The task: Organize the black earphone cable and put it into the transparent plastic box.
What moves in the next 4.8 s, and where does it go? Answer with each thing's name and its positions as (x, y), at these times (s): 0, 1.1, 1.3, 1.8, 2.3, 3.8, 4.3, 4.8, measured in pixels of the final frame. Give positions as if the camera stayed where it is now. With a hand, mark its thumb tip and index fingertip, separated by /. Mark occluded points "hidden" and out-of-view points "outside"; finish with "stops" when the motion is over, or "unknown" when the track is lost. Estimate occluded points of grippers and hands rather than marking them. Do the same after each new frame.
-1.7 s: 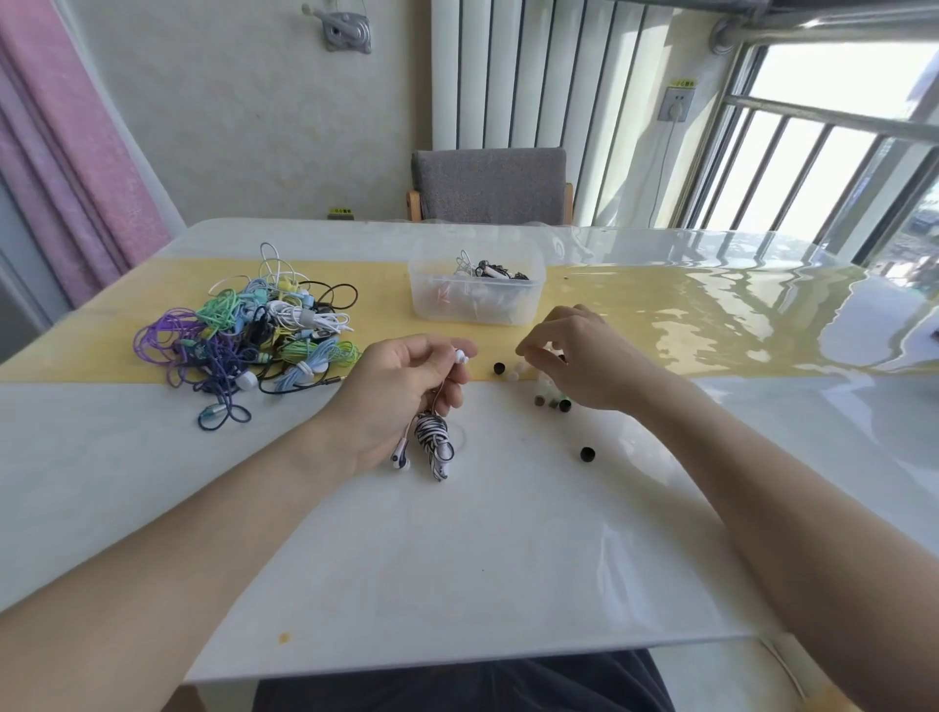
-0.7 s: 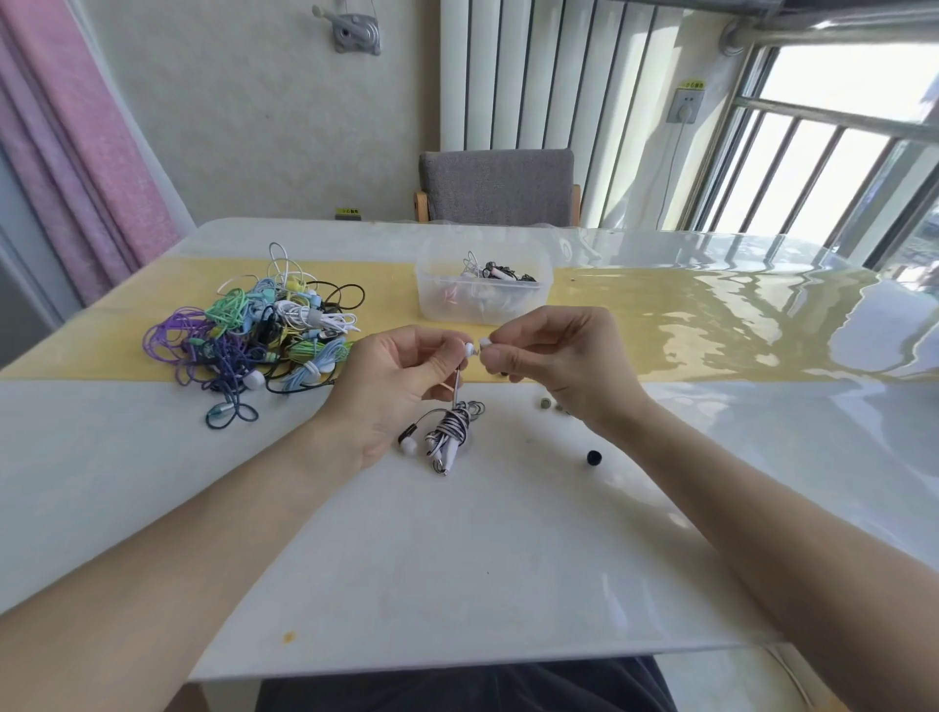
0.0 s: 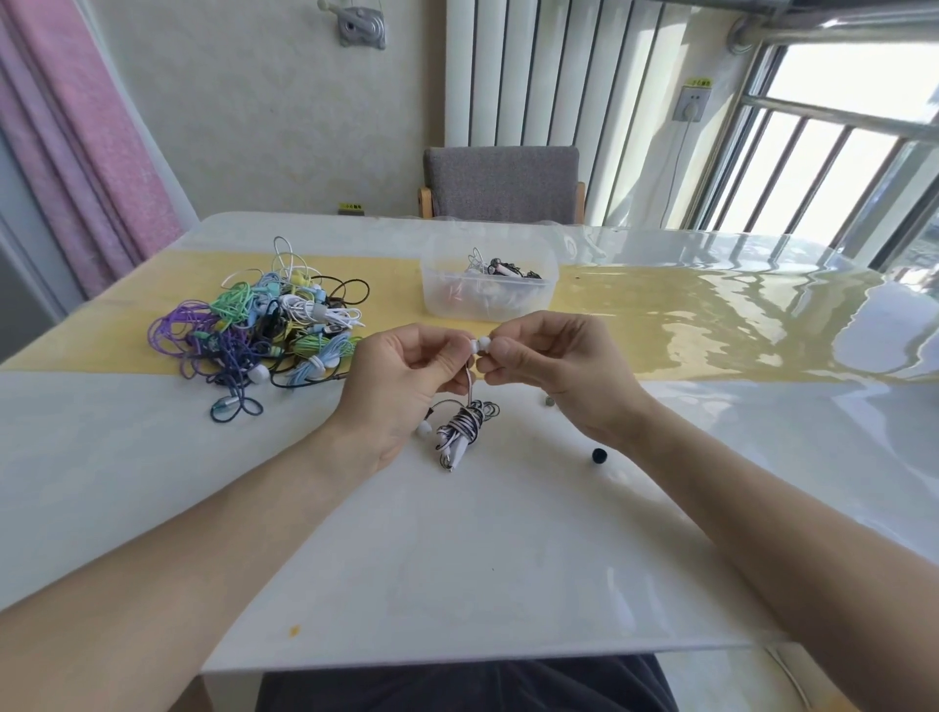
white silicone ear tip: (484, 344) (484, 369) (482, 365) (486, 351) (480, 358) (484, 367) hidden hidden
left hand: (471, 343)/(473, 343) (467, 361)/(473, 360) (465, 360)/(473, 360) (471, 347)/(476, 345) (468, 355)/(476, 351) (473, 364)/(488, 358) (477, 373)/(490, 364) (468, 365)/(478, 351)
right hand: (496, 350)/(492, 343) (491, 377)/(478, 369) (491, 372)/(475, 367) (499, 361)/(483, 354) (492, 368)/(478, 367) (487, 372)/(486, 374) (486, 377)/(480, 374) (479, 368)/(470, 376)

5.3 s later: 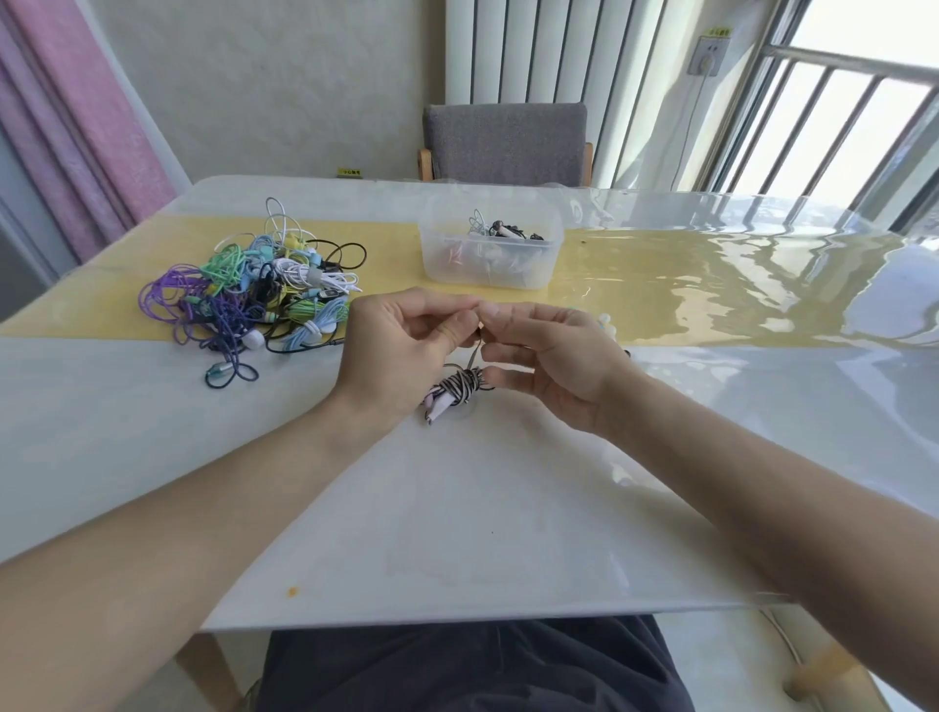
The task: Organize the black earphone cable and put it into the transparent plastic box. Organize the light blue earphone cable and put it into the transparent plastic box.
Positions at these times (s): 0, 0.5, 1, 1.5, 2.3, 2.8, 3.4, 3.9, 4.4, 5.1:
black-and-white coiled earphones: (456, 389) (472, 390) (476, 390) (488, 386) (493, 393) (489, 397) (488, 398) (443, 376) (427, 376) (466, 165)
white silicone ear tip: hidden hidden hidden hidden (494, 324) (492, 324) (490, 325) (429, 305) (428, 322) hidden
left hand: (470, 318)/(475, 301) (469, 320)/(481, 310) (471, 333)/(469, 304) (489, 338)/(486, 319) (483, 327)/(488, 327) (489, 331)/(489, 336) (485, 326)/(493, 324) (427, 306)/(436, 307) (418, 316)/(431, 319) (318, 239)/(306, 216)
right hand: (478, 318)/(477, 328) (483, 315)/(491, 313) (487, 331)/(477, 320) (494, 354)/(485, 329) (498, 331)/(494, 321) (496, 329)/(496, 327) (498, 332)/(494, 318) (447, 390)/(450, 345) (439, 395)/(444, 350) (461, 204)/(496, 198)

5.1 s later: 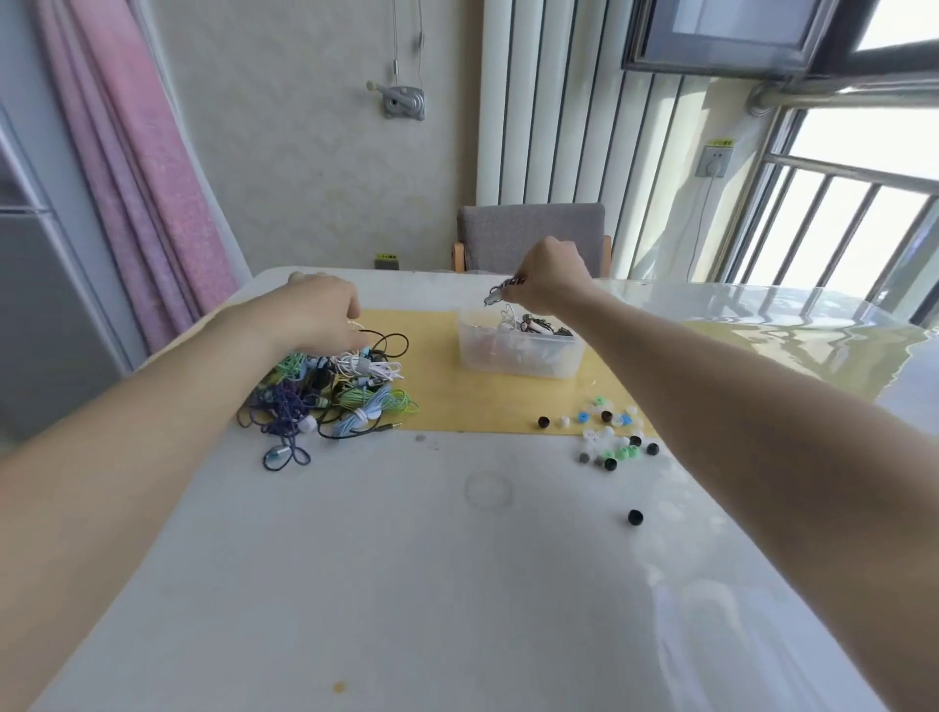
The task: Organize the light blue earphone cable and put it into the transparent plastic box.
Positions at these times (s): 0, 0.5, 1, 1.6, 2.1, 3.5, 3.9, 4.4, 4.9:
black-and-white coiled earphones: (506, 289) (540, 330) stops
white coiled earphones: (367, 367) (381, 359) (428, 252) (471, 340) (500, 418) (483, 476) (478, 473) (497, 465) (512, 439)
white silicone ear tip: hidden hidden hidden hidden hidden hidden (626, 375) (547, 396) (541, 397)
left hand: (369, 336)/(360, 315) (378, 347)/(374, 344) (420, 241)/(429, 257) (505, 367)/(487, 348) (515, 381)/(534, 423) (529, 423)/(545, 432) (522, 413)/(535, 416) (536, 406)/(542, 391) (526, 401)/(535, 385)
right hand: (494, 303)/(525, 298) (509, 280)/(522, 309) (438, 338)/(452, 312) (517, 383)/(517, 388) (535, 430)/(540, 425) (638, 397)/(624, 395) (628, 368)/(624, 373) (551, 412)/(552, 401) (551, 407)/(544, 392)

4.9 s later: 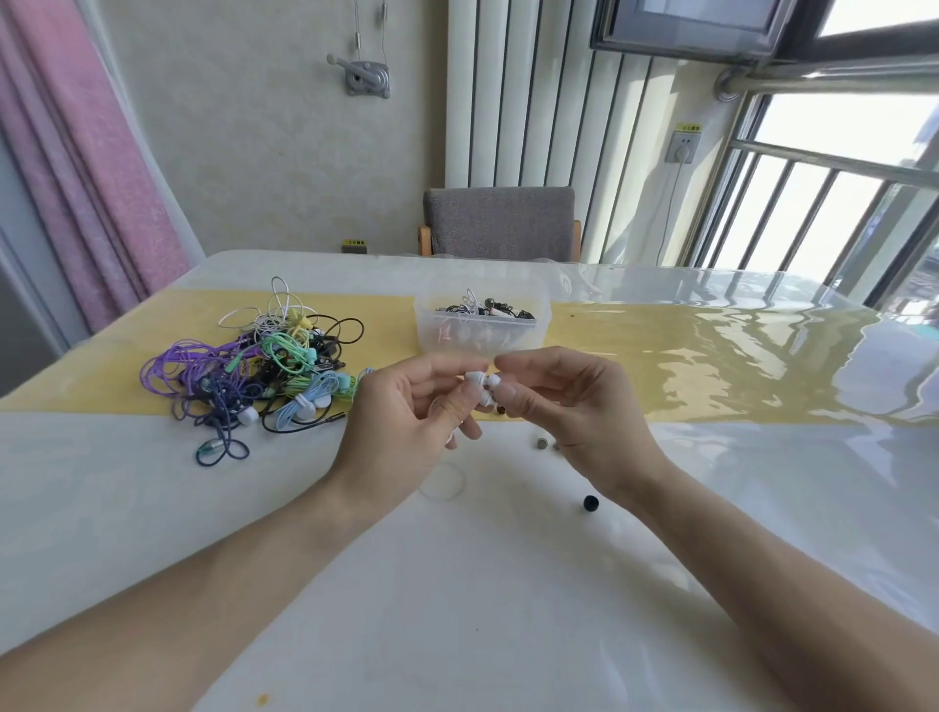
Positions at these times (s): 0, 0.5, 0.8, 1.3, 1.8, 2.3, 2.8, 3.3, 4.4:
white coiled earphones: (458, 426) (457, 417) (458, 426) (445, 460) (432, 464) (473, 422) (473, 424) (434, 452) (447, 475)
white silicone ear tip: (493, 380) (495, 385) (493, 392) (490, 410) (488, 417) (487, 402) (477, 399) (472, 380) (423, 401)
left hand: (477, 385)/(487, 368) (481, 388)/(494, 371) (478, 399)/(492, 383) (476, 415)/(486, 406) (473, 424)/(489, 417) (477, 399)/(488, 397) (470, 398)/(480, 395) (467, 386)/(477, 386) (432, 374)/(469, 396)
right hand: (502, 391)/(497, 375) (504, 399)/(492, 387) (503, 413)/(484, 400) (499, 425)/(488, 412) (495, 434)/(493, 421) (499, 420)/(486, 406) (485, 405)/(482, 399) (568, 354)/(556, 353) (448, 443)/(453, 438)

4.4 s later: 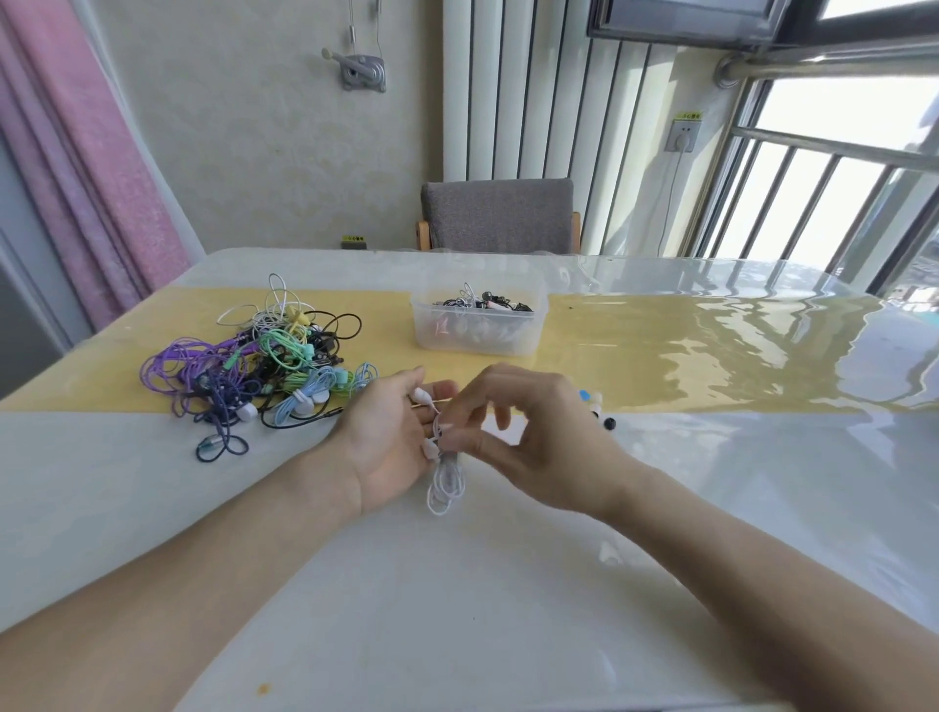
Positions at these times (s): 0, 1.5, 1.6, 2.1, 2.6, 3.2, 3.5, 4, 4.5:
white coiled earphones: (445, 467) (433, 446) (429, 445) (431, 454) (425, 463) (428, 462) (425, 432) (441, 451) (445, 434)
white silicone ear tip: (445, 427) (485, 383) (482, 378) (485, 390) (476, 402) (471, 391) (477, 387) (466, 375) (428, 399)
left hand: (428, 368)/(466, 389) (476, 382)/(478, 375) (473, 380)/(474, 372) (477, 405)/(479, 394) (468, 409)/(464, 400) (465, 400)/(466, 392) (470, 389)/(467, 384) (466, 382)/(474, 383) (420, 336)/(432, 371)
right hand: (444, 436)/(448, 430) (498, 386)/(485, 387) (501, 382)/(481, 381) (495, 398)/(482, 396) (482, 407)/(478, 403) (480, 400)/(476, 399) (487, 397)/(481, 393) (473, 400)/(482, 369) (432, 446)/(437, 399)

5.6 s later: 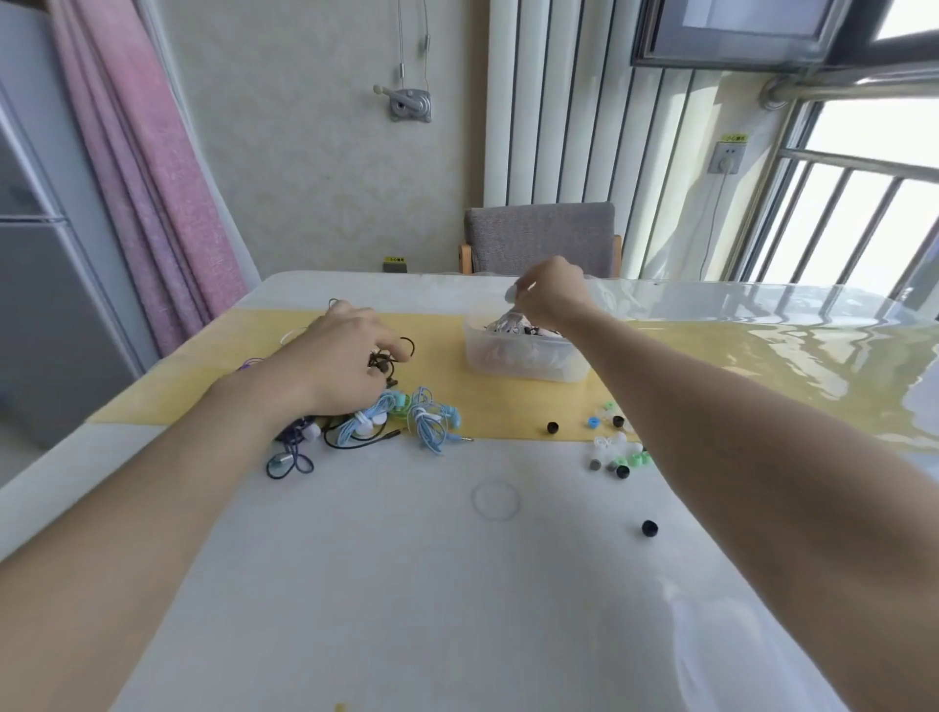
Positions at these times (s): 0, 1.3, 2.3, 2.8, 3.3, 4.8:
light blue coiled earphones: (433, 420) (543, 438) (559, 490) (539, 486) (543, 488) (534, 502)
translucent silicone ear tip: hidden hidden hidden hidden (603, 439) (555, 426)
left hand: (376, 372)/(414, 361) (548, 411)/(550, 428) (543, 432)/(566, 437) (541, 427)/(552, 423) (542, 425)/(543, 416) (538, 427)/(548, 422)
right hand: (523, 291)/(522, 302) (557, 428)/(559, 417) (555, 422)/(544, 417) (610, 424)/(598, 426) (601, 435)/(599, 442) (569, 443)/(556, 425)

